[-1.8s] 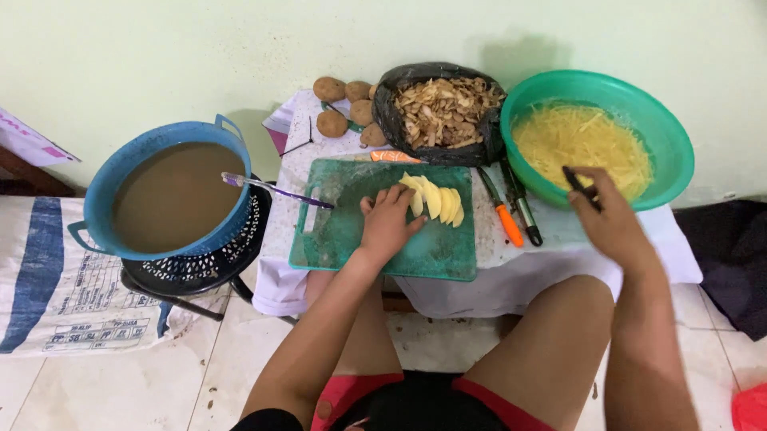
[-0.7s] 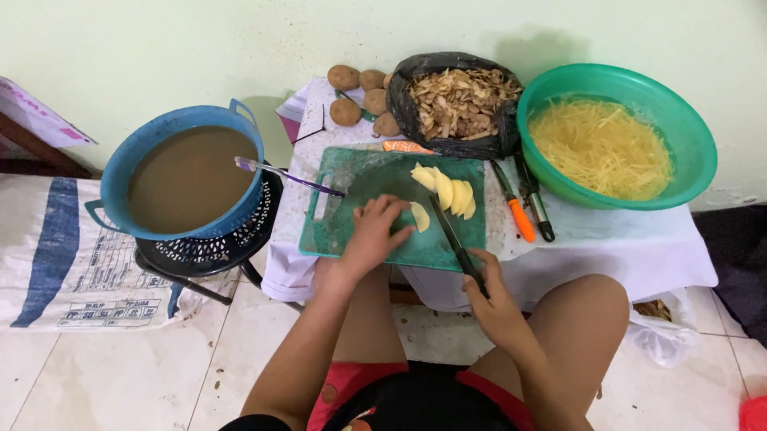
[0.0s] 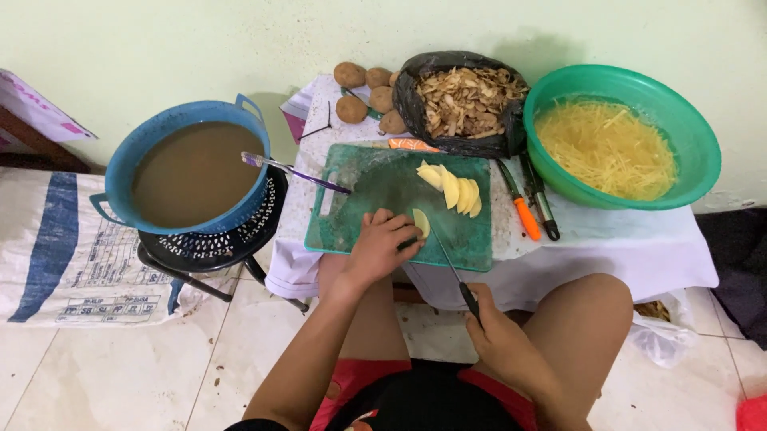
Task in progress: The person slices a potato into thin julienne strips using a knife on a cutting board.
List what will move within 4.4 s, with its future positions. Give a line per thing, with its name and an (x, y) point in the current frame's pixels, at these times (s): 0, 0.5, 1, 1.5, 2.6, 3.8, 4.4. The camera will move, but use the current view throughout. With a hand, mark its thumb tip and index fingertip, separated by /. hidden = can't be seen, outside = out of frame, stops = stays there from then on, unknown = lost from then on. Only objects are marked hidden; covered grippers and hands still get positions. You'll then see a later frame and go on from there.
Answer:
black-handled kitchen knife: (457, 275) (453, 262) (451, 259) (440, 246) (451, 269) (445, 251) (437, 244)
left hand: (419, 245)/(419, 235) (414, 238)/(415, 218) stops
right hand: (469, 321)/(468, 290) (462, 294)/(463, 271) (461, 289)/(459, 265) (449, 271)/(448, 258) (460, 305)/(459, 284) (453, 283)/(456, 260) (448, 265)/(443, 252)

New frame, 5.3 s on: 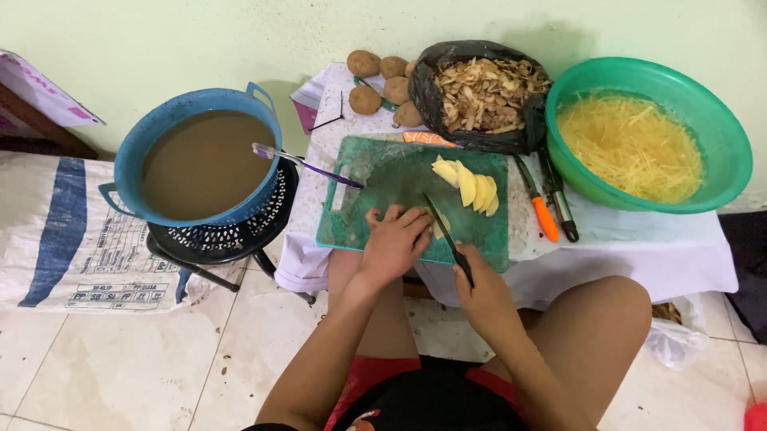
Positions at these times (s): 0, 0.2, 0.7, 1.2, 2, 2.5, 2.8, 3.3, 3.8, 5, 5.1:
black-handled kitchen knife: (449, 242) (454, 249) (458, 251) (449, 239) (460, 253) (456, 257) (462, 267) (457, 253) (461, 268) (453, 244) (455, 245)
right hand: (455, 272)/(458, 248) (461, 282)/(463, 258) (464, 283)/(468, 259) (460, 259)/(457, 246) (469, 287)/(470, 263) (463, 290)/(464, 264) (474, 307)/(475, 280) (465, 286)/(465, 262) (471, 307)/(474, 282) (459, 275)/(460, 255) (464, 279)/(465, 255)

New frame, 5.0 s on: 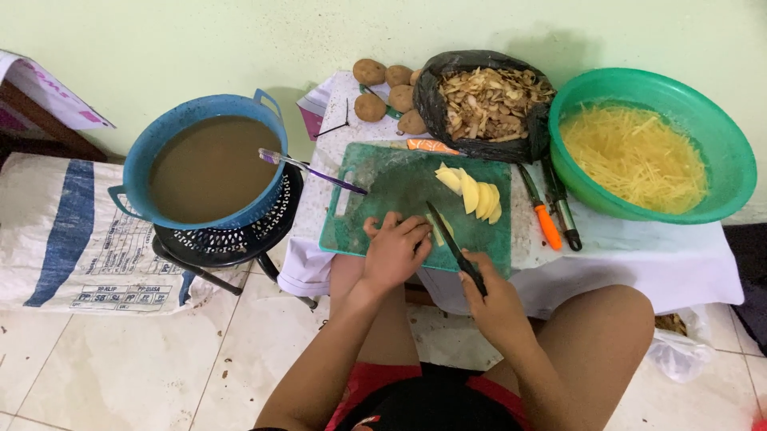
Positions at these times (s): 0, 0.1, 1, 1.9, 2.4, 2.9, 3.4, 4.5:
black-handled kitchen knife: (457, 249) (459, 249) (447, 238) (459, 261) (450, 250) (476, 267) stops
right hand: (462, 279)/(463, 259) (467, 283)/(469, 260) (457, 257)/(450, 245) (466, 294)/(466, 269) (460, 272)/(459, 256) (485, 299)/(485, 276) (487, 307)/(487, 281) (495, 290)/(486, 275)

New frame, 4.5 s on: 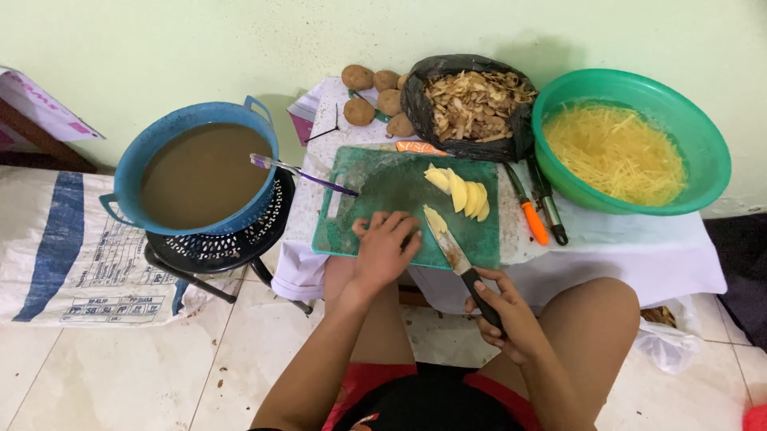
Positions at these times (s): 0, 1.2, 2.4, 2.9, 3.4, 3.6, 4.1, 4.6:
black-handled kitchen knife: (463, 266) (659, 161) (634, 169) (708, 149) (612, 165) (640, 150) (635, 152) (523, 191)
left hand: (418, 236)/(417, 222) (419, 237)/(415, 220) (417, 235)/(413, 218) (417, 234)/(412, 217) (418, 234)/(413, 216) (419, 236)/(415, 217) (418, 226)/(412, 212) (452, 179)/(436, 181)
right hand: (483, 285)/(475, 271) (665, 185)/(674, 172) (653, 177)/(650, 172) (719, 157)/(725, 156) (618, 165)/(618, 169) (665, 156)/(661, 156) (652, 162)/(653, 159) (546, 215)/(546, 203)

